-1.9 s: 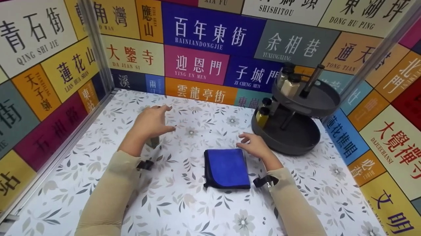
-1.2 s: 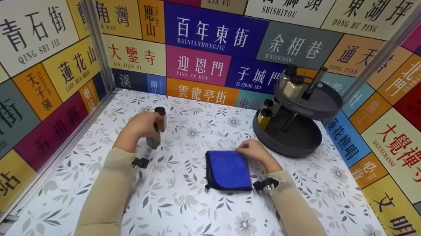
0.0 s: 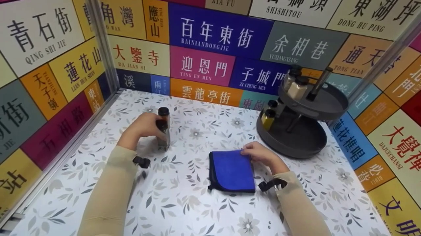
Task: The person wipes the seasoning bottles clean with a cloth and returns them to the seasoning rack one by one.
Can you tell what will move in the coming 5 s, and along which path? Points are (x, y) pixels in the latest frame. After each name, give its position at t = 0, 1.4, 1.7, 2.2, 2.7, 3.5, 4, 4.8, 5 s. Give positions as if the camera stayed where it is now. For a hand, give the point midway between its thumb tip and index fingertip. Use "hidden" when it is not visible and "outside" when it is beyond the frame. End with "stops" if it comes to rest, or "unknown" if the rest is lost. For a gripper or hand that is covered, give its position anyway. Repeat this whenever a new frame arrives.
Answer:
black-capped bottle of green seasoning: (162, 134) (218, 131) (223, 135) (223, 133) (224, 127) (221, 124) (216, 121) (224, 126) (220, 126)
blue cloth: (232, 170) (224, 131) (229, 134) (228, 128) (225, 140) (227, 131) (217, 147) (229, 133) (224, 135)
left hand: (170, 129) (227, 125) (230, 123) (230, 128) (231, 123) (229, 119) (222, 113) (231, 121) (228, 118)
right hand: (247, 151) (238, 120) (239, 120) (237, 121) (235, 123) (236, 121) (227, 130) (237, 120) (233, 122)

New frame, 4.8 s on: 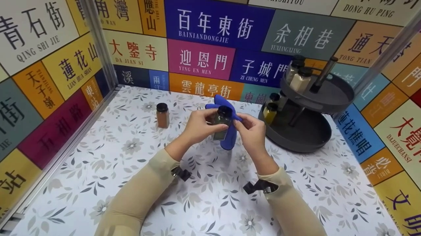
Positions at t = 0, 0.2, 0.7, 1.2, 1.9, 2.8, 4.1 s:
black-capped bottle of green seasoning: (222, 122) (219, 122) (216, 118) (215, 116) (223, 123) (217, 118) (225, 126)
blue cloth: (230, 128) (225, 131) (217, 143) (215, 145) (231, 130) (215, 145) (227, 136)
left hand: (231, 115) (228, 113) (224, 109) (223, 107) (232, 116) (225, 110) (233, 119)
right hand: (237, 115) (234, 117) (227, 124) (227, 127) (240, 116) (227, 126) (238, 117)

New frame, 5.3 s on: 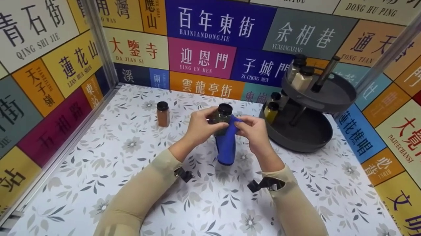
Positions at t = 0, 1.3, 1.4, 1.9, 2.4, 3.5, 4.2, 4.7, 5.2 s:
blue cloth: (227, 141) (234, 132) (232, 132) (232, 131) (231, 132) (233, 131) (231, 131) (229, 131) (228, 135)

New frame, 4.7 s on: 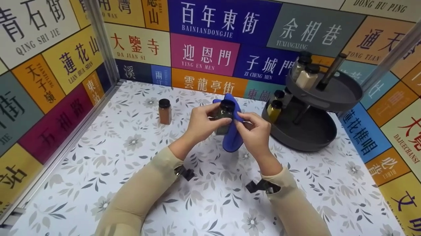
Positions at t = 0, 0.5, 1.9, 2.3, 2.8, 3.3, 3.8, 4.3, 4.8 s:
black-capped bottle of green seasoning: (224, 117) (222, 115) (231, 122) (228, 121) (225, 118) (227, 119) (225, 119) (229, 123) (224, 119)
blue cloth: (232, 129) (231, 134) (235, 140) (238, 129) (235, 132) (236, 130) (236, 131) stops
left hand: (233, 109) (231, 107) (240, 115) (237, 114) (234, 112) (236, 112) (234, 111) (237, 116) (232, 112)

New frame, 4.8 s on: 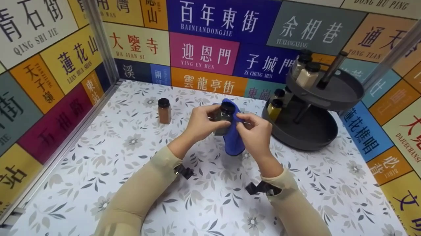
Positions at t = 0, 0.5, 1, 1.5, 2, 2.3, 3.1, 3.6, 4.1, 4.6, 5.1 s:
black-capped bottle of green seasoning: (224, 119) (227, 120) (221, 113) (218, 110) (227, 118) (231, 122) (228, 119) (218, 110) (217, 117) (214, 129) (214, 130)
blue cloth: (234, 133) (234, 131) (228, 132) (221, 139) (230, 140) (239, 132) (233, 138) (223, 139) (247, 126) stops
left hand: (232, 111) (235, 113) (229, 105) (226, 101) (235, 108) (239, 114) (236, 111) (225, 102) (223, 110) (220, 125) (218, 121)
right hand: (240, 115) (241, 113) (236, 116) (233, 121) (240, 114) (247, 110) (242, 112) (233, 119) (260, 108) (266, 106) (266, 106)

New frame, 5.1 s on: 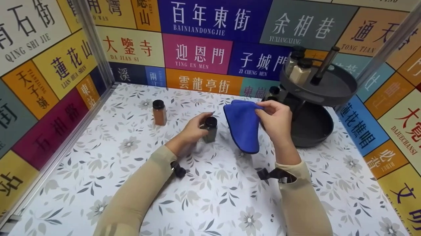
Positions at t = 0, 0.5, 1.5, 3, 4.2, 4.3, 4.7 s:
black-capped bottle of green seasoning: (210, 130) (212, 131) (224, 120) (217, 110) (225, 119) stops
blue cloth: (243, 125) (243, 125) (231, 131) (220, 139) (235, 132) (236, 132) (228, 139)
left hand: (214, 120) (216, 127) (230, 114) (222, 103) (232, 114) (232, 114) (230, 111)
right hand: (260, 104) (259, 104) (239, 109) (230, 116) (242, 108) (242, 108) (237, 112)

